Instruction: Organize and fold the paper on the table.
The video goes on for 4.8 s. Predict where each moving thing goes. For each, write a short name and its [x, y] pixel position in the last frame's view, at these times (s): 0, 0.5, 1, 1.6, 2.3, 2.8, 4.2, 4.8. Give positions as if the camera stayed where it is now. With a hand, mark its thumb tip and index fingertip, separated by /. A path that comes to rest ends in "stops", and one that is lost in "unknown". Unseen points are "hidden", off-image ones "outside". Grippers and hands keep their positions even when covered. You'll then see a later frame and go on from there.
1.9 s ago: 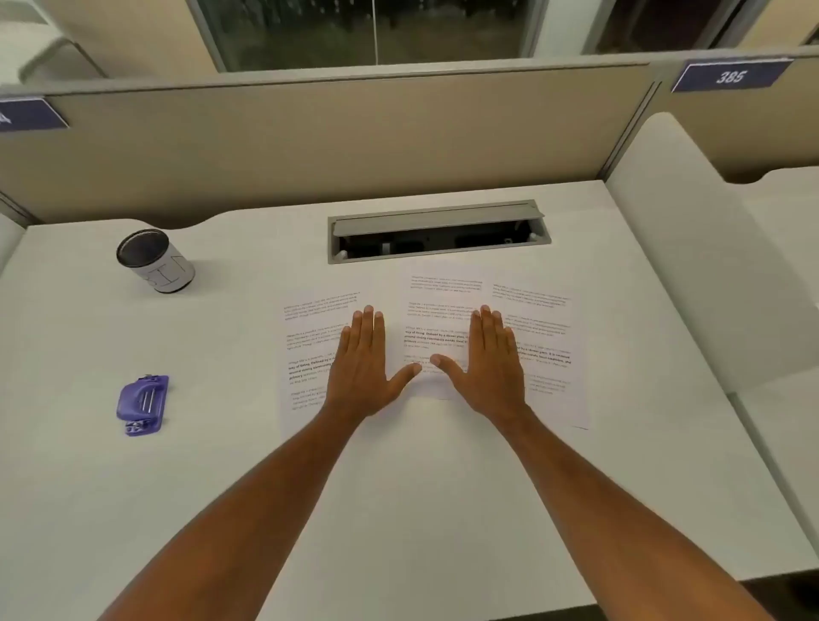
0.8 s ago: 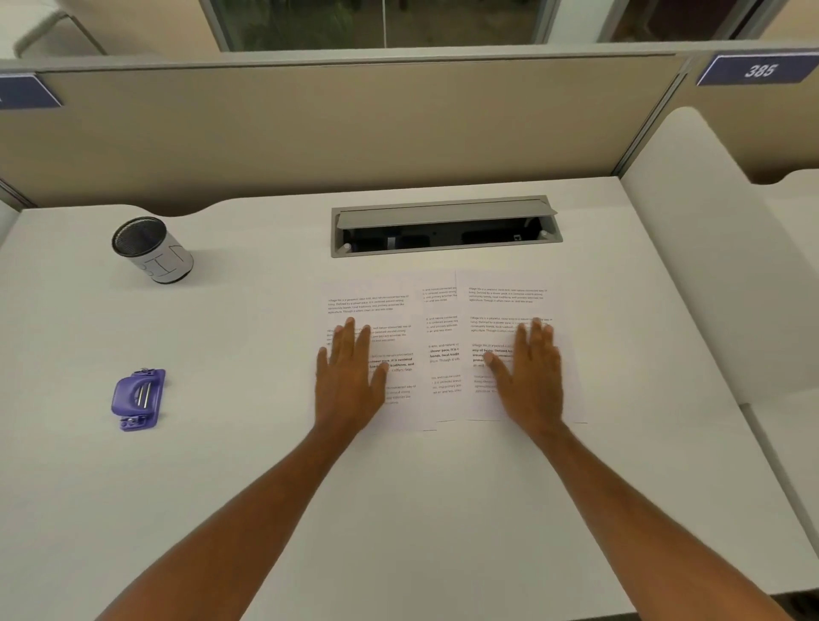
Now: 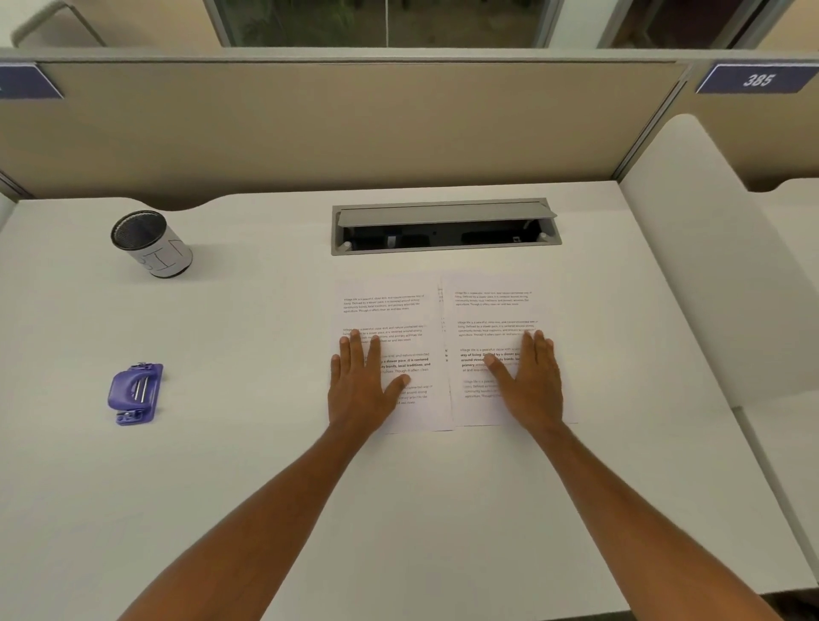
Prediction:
stack of printed white paper sheets: [443, 351] [430, 352] [416, 351] [423, 348] [424, 348] [429, 344] [421, 311] [420, 306]
left hand: [404, 372]/[369, 334] [405, 372]/[370, 333] [402, 364]/[373, 333] [410, 369]/[385, 338] [405, 385]/[402, 355] [404, 386]/[403, 355] [381, 302]/[373, 281] [384, 306]/[373, 283]
right hand: [492, 356]/[534, 332] [469, 359]/[507, 333] [461, 356]/[489, 334] [459, 354]/[485, 348] [456, 354]/[487, 348] [454, 320]/[466, 326] [458, 317]/[466, 295] [448, 319]/[458, 295]

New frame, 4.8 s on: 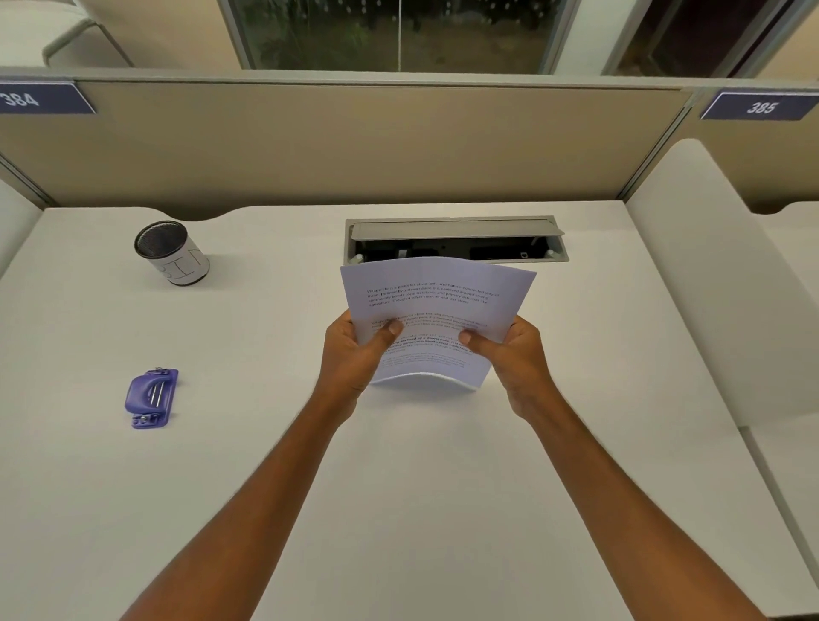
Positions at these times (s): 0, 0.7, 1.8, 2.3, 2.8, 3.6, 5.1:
stack of printed white paper sheets: [433, 320] [398, 263] [421, 343] [424, 341] [433, 307] [423, 304] [383, 259]
left hand: [398, 320]/[388, 297] [376, 304]/[365, 276] [371, 346]/[363, 326] [375, 344]/[367, 328] [380, 324]/[368, 297] [391, 318]/[386, 299] [365, 308]/[354, 281]
right hand: [460, 334]/[469, 310] [471, 338]/[472, 318] [473, 357]/[483, 336] [471, 364]/[481, 340] [470, 340]/[481, 318] [465, 315]/[471, 292] [462, 332]/[467, 310]

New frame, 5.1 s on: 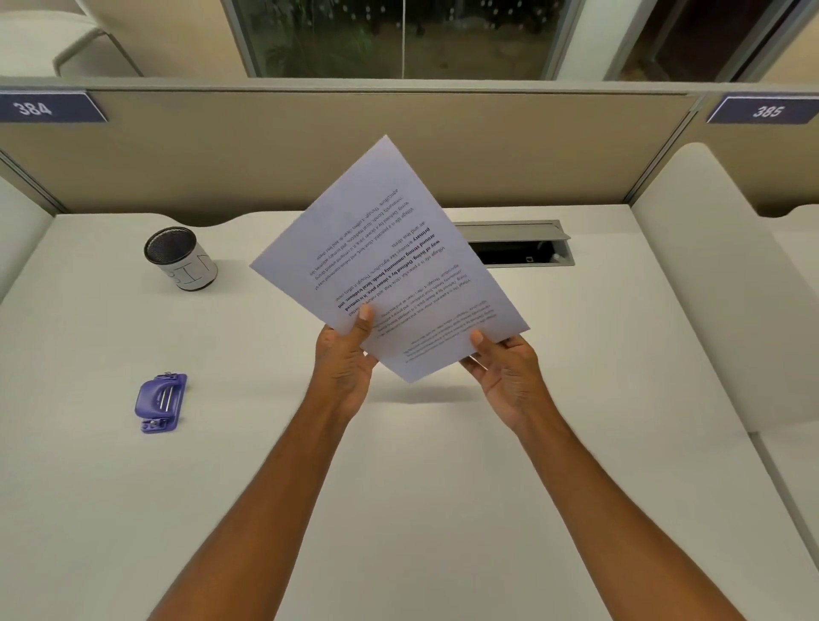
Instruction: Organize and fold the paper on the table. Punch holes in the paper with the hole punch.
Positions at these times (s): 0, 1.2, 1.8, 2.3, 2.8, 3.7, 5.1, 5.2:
stack of printed white paper sheets: [390, 264] [427, 346] [428, 347] [416, 291] [431, 306] [411, 379] [395, 366] [397, 366]
left hand: [372, 313]/[361, 286] [367, 351]/[362, 331] [365, 352]/[361, 335] [358, 346]/[348, 322] [359, 359]/[360, 344] [354, 370]/[359, 373] [159, 391]/[159, 386] [172, 386]/[173, 382]
right hand: [469, 336]/[474, 314] [481, 355]/[490, 336] [481, 365]/[488, 347] [471, 337]/[474, 315] [467, 326]/[472, 310] [453, 379]/[455, 371] [432, 373]/[435, 363] [436, 371]/[438, 362]

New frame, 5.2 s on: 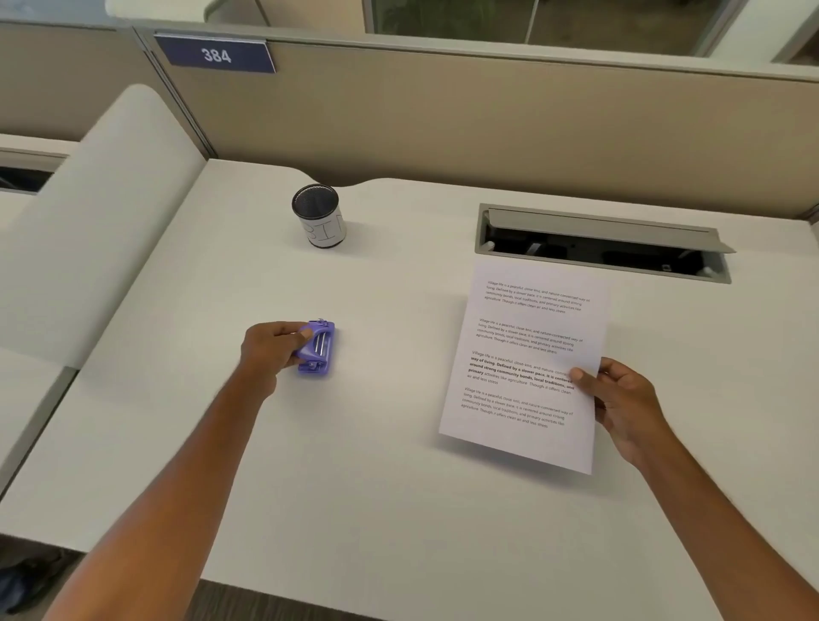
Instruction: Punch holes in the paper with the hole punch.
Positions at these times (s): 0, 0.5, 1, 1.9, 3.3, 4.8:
stack of printed white paper sheets: [527, 360] [577, 364] [620, 389] [585, 391] [582, 394] [578, 397]
purple hole punch: [315, 347] [445, 355] [518, 377] stops
left hand: [307, 337]/[307, 333] [436, 343]/[436, 341] [512, 365]/[509, 362] [520, 369]/[505, 367] [527, 367]/[499, 366] [513, 377]/[497, 374]
right hand: [572, 374]/[574, 364] [624, 382]/[625, 372] [670, 404]/[668, 393] [631, 401]/[632, 394] [625, 404]/[626, 395] [637, 406]/[638, 404]

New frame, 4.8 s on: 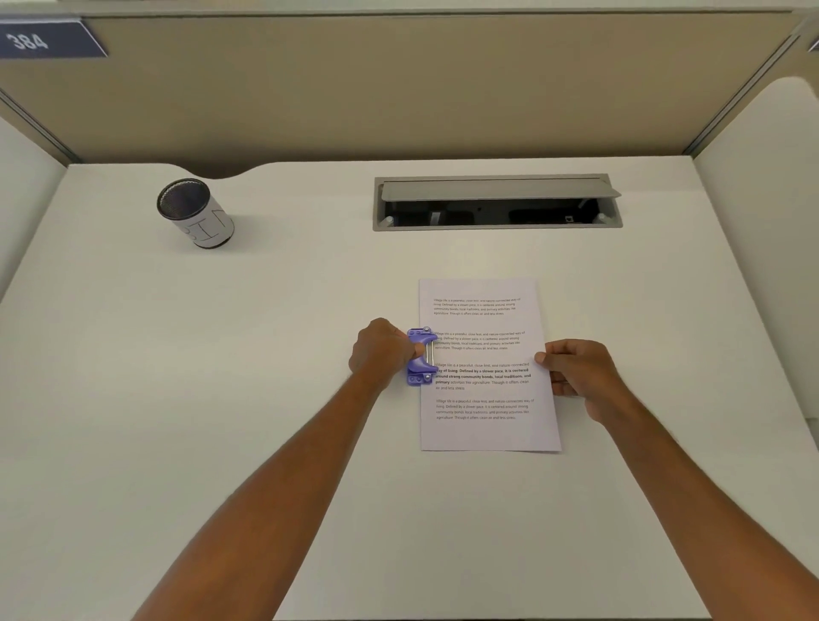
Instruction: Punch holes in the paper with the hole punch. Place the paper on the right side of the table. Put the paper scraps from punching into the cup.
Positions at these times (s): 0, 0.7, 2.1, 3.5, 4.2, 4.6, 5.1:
stack of printed white paper sheets: [485, 361] [489, 356] [534, 347] [662, 312] [679, 305] stops
left hand: [418, 352]/[399, 352] [417, 326]/[399, 331] [471, 335]/[465, 340] [633, 291]/[623, 299] [572, 294]/[565, 302] [431, 312]/[416, 307] [412, 350]/[410, 361]
right hand: [538, 361]/[539, 359] [543, 363]/[542, 357] [600, 355]/[598, 346] [749, 304]/[751, 302] [623, 303]/[626, 296] [467, 332]/[470, 321] [443, 357]/[445, 372]

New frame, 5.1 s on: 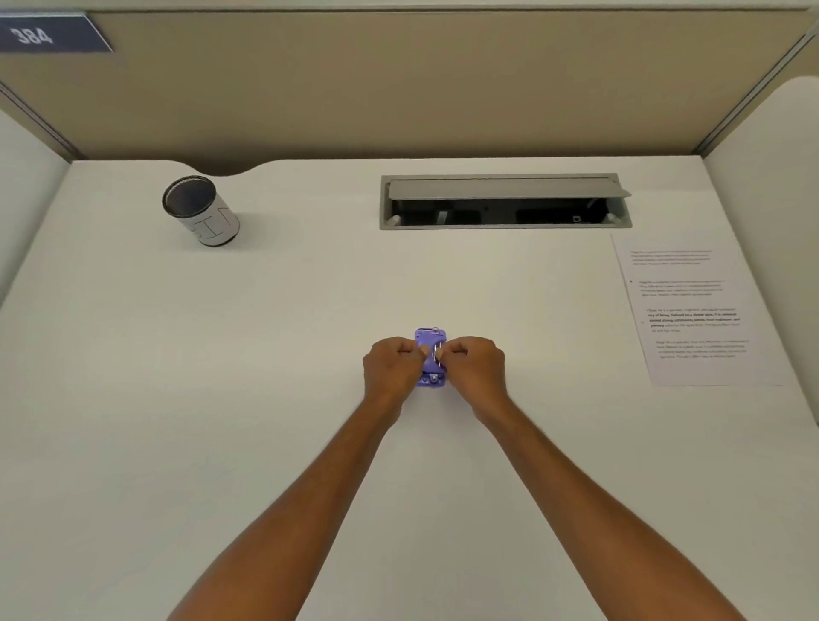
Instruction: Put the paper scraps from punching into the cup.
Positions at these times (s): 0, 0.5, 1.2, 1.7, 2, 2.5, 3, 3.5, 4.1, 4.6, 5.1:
purple hole punch: [430, 356] [440, 353] [363, 332] [209, 345] [190, 356] stops
left hand: [419, 351]/[417, 363] [433, 347]/[430, 360] [348, 326]/[356, 333] [184, 341]/[196, 350] [167, 353]/[180, 358] [170, 350]/[174, 351] [293, 341]/[294, 334] [424, 377]/[425, 378] [427, 380]/[425, 380] [408, 373]/[407, 380] [402, 373]/[403, 378]
right hand: [451, 359]/[452, 374] [459, 353]/[453, 366] [384, 332]/[374, 336] [231, 348]/[223, 350] [210, 359]/[196, 361] [214, 359]/[203, 359] [345, 333]/[341, 328] [468, 339]/[465, 335] [487, 351]/[479, 347] [442, 334]/[440, 342] [448, 338]/[447, 352]

